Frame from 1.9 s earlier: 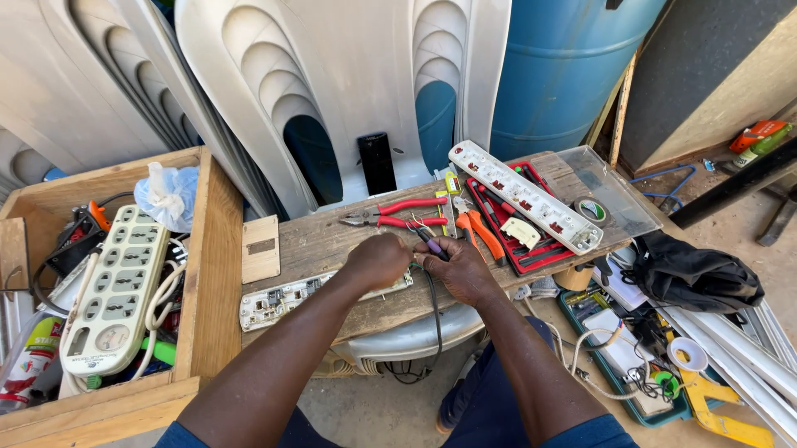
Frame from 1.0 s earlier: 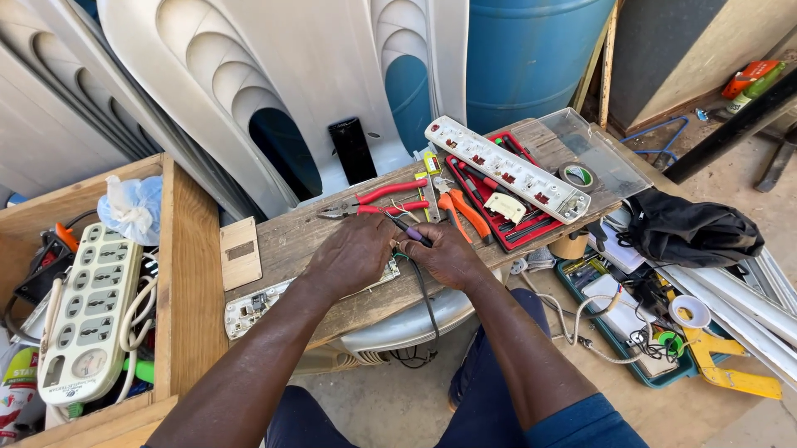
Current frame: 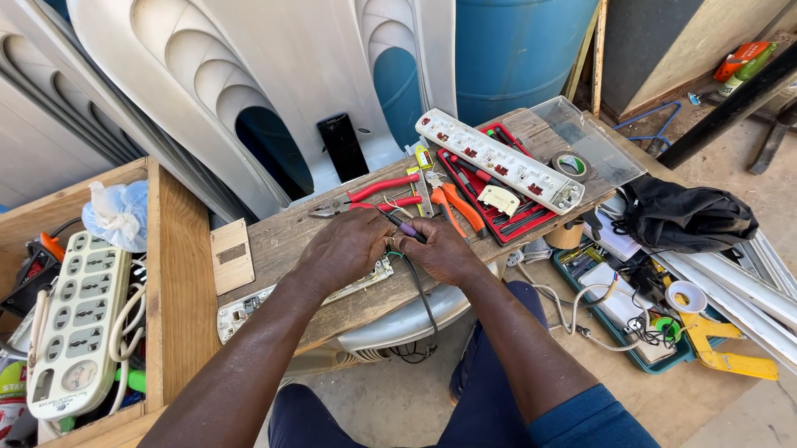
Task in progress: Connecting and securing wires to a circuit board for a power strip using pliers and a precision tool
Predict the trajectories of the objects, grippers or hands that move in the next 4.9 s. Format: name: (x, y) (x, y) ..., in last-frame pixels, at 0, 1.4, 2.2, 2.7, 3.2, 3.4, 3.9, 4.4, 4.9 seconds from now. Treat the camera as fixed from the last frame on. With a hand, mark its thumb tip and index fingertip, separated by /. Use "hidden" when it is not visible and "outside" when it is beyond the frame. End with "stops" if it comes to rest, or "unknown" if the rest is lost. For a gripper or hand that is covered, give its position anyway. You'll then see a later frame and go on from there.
left hand: (389, 238)/(383, 239) (382, 239)/(378, 244) (386, 248)/(380, 252) (376, 219)/(374, 229) (381, 250)/(381, 251) (380, 232)/(383, 232) (379, 248)/(383, 247) (375, 251)/(381, 240) (391, 286)/(381, 246)

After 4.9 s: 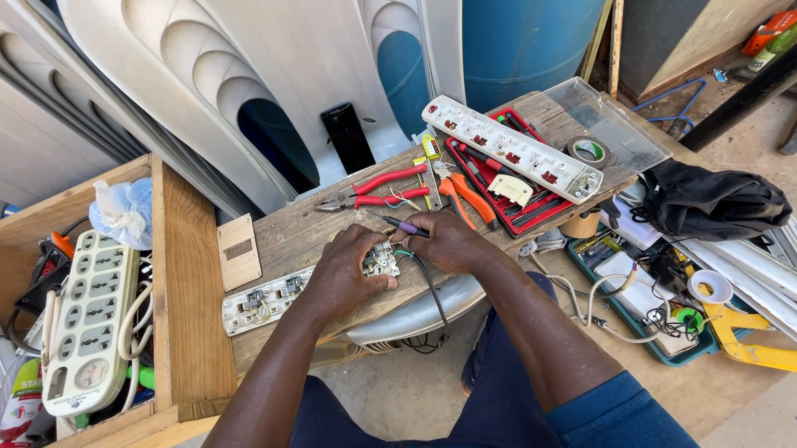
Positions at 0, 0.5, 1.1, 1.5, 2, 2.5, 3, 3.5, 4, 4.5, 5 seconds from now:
open white power strip base with circuit board: (306, 289) (307, 281) (309, 281) (312, 284) (312, 282) (310, 276) (308, 272) (309, 267) (314, 267) stops
left hand: (398, 280)/(387, 238) (395, 284)/(386, 238) (399, 282)/(390, 238) (400, 285)/(391, 239) (399, 287)/(392, 242) (397, 287)/(396, 242) (397, 288)/(396, 242) (386, 258)/(382, 256) (393, 253)/(390, 254) (396, 252)/(402, 257) (390, 252)/(391, 249)
right hand: (401, 237)/(398, 240) (403, 239)/(392, 235) (408, 251)/(396, 228) (407, 252)/(393, 228) (405, 254)/(392, 231) (405, 256)/(390, 227) (406, 257)/(388, 225) (408, 254)/(392, 215) (408, 253)/(393, 210) (409, 254)/(393, 204) (410, 255)/(404, 195)

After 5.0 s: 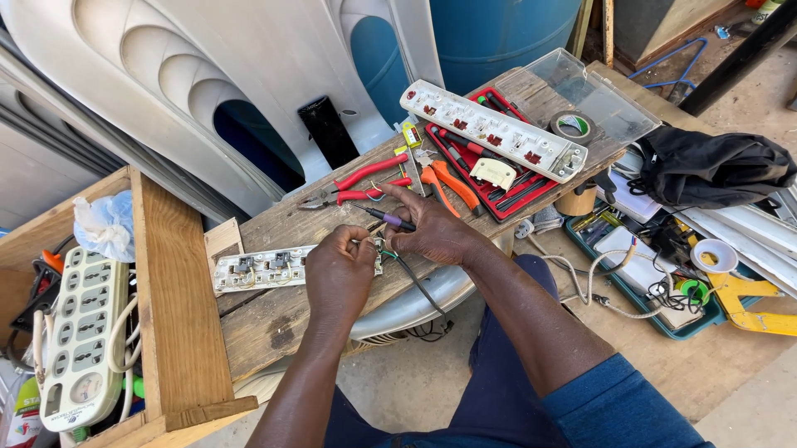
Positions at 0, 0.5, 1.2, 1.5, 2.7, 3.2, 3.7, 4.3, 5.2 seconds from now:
open white power strip base with circuit board: (296, 266) (296, 266) (296, 266) (296, 266) (296, 266) (285, 268) (291, 272) (289, 274) (270, 278)
purple and black precision screwdriver: (392, 220) (390, 220) (389, 221) (390, 222) (388, 224) (386, 232) (390, 223) (388, 223) (363, 232)
black power cord with exposed wires: (425, 290) (424, 291) (423, 290) (423, 290) (415, 292) (414, 294) (412, 287) (412, 286) (389, 294)
left hand: (368, 247)/(370, 244) (374, 245)/(381, 243) (374, 242)/(384, 244) (374, 243)/(381, 247) (374, 242)/(371, 242) (364, 245)/(365, 248) (377, 276)/(367, 232) (379, 273)/(365, 231) (342, 288)/(329, 234)
right hand: (390, 248)/(381, 188) (386, 245)/(375, 186) (391, 244)/(375, 185) (390, 247)/(376, 187) (387, 244)/(375, 198) (378, 250)/(379, 244) (388, 238)/(386, 236) (383, 237)/(383, 242) (353, 251)/(346, 247)

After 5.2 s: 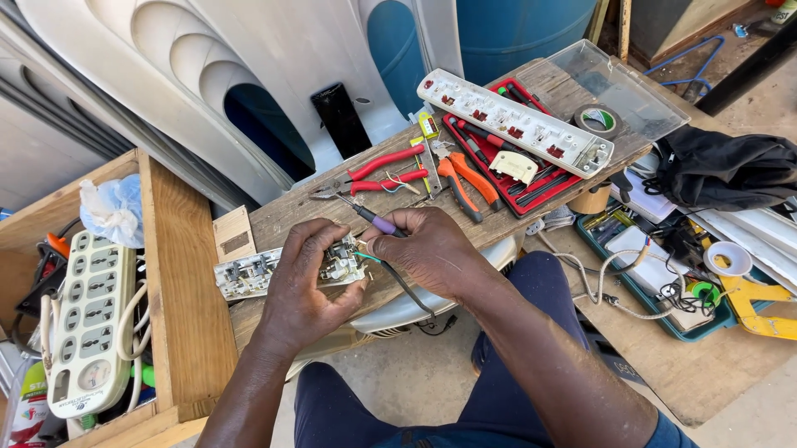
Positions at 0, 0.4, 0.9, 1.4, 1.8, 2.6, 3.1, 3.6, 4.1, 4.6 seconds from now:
purple and black precision screwdriver: (384, 225) (371, 231) (380, 223) (383, 222) (396, 203) (397, 208) (397, 208) (401, 203) stops
black power cord with exposed wires: (408, 290) (403, 293) (411, 287) (418, 286) (428, 283) stops
left hand: (360, 282)/(348, 226) (354, 282)/(338, 230) (367, 275)/(355, 226) (376, 273)/(366, 226) (383, 271)/(371, 230) (383, 274)/(382, 238) (389, 272)/(386, 245) (394, 263)/(389, 238) (398, 265)/(388, 234) (399, 254)/(390, 223)
right hand: (373, 244)/(366, 240) (369, 250)/(360, 251) (378, 240)/(371, 242) (381, 241)/(373, 239) (390, 241)/(390, 222) (400, 245)/(398, 231) (402, 243)/(399, 228) (399, 239)/(403, 222) (396, 237)/(403, 221) (392, 237)/(403, 224)

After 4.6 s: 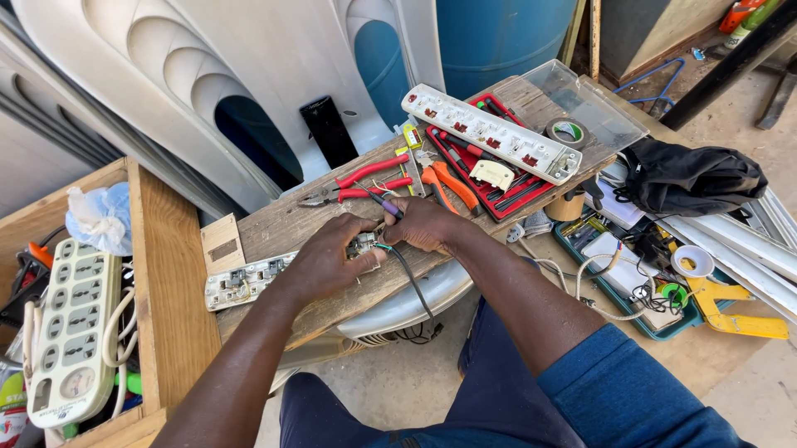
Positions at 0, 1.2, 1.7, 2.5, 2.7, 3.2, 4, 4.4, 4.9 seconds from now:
purple and black precision screwdriver: (390, 207) (392, 209) (399, 210) (398, 216) (398, 215) (410, 215) (408, 247) (408, 245) (418, 225)
black power cord with exposed wires: (415, 284) (417, 285) (419, 284) (422, 288) stops
left hand: (386, 254)/(377, 225) (368, 246)/(380, 238) (371, 246)/(380, 234) (373, 255)/(376, 240) (376, 254)/(377, 241) (378, 251)/(380, 240) (376, 256)/(379, 243) (384, 257)/(388, 249) (385, 253)/(387, 254)
right hand: (379, 240)/(389, 227) (387, 246)/(391, 229) (385, 244)/(397, 227) (384, 250)/(400, 234) (383, 249)/(401, 233) (399, 243)/(397, 232) (404, 260)/(399, 256) (402, 260)/(398, 257) (412, 239)/(410, 227)

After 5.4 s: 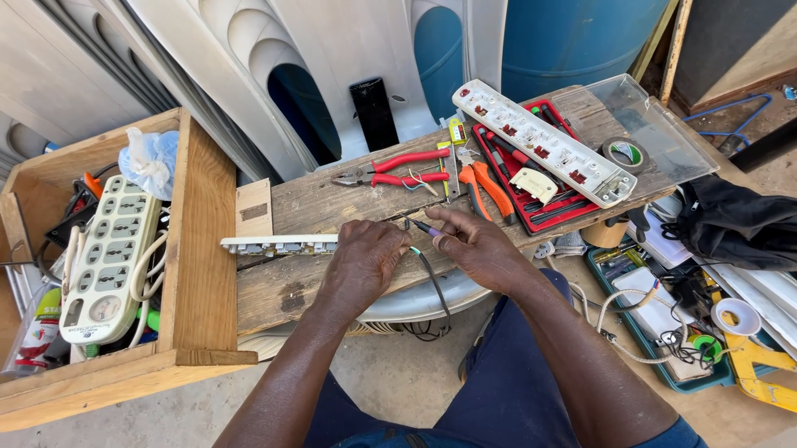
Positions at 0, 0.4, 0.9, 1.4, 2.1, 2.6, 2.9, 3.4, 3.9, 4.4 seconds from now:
purple and black precision screwdriver: (433, 231) (430, 217) (446, 205) (432, 229) (432, 230) (432, 230) (429, 231) (427, 233) (427, 232) (428, 242)
left hand: (407, 245)/(410, 245) (403, 248)/(410, 247) (398, 248)/(407, 245) (401, 245)/(408, 242) (386, 243)/(398, 229) (394, 247)/(401, 235) (394, 250)/(402, 232) (394, 252)/(397, 241) (395, 253)/(399, 245) (394, 259)/(397, 253)
right hand: (440, 237)/(427, 213) (441, 233)/(428, 212) (457, 180)/(440, 197) (412, 246)/(412, 246) (411, 245)/(408, 244) (412, 249)/(409, 249) (409, 252)/(407, 251) (407, 254)/(408, 252) (408, 249)/(408, 250) (411, 260)/(408, 260)

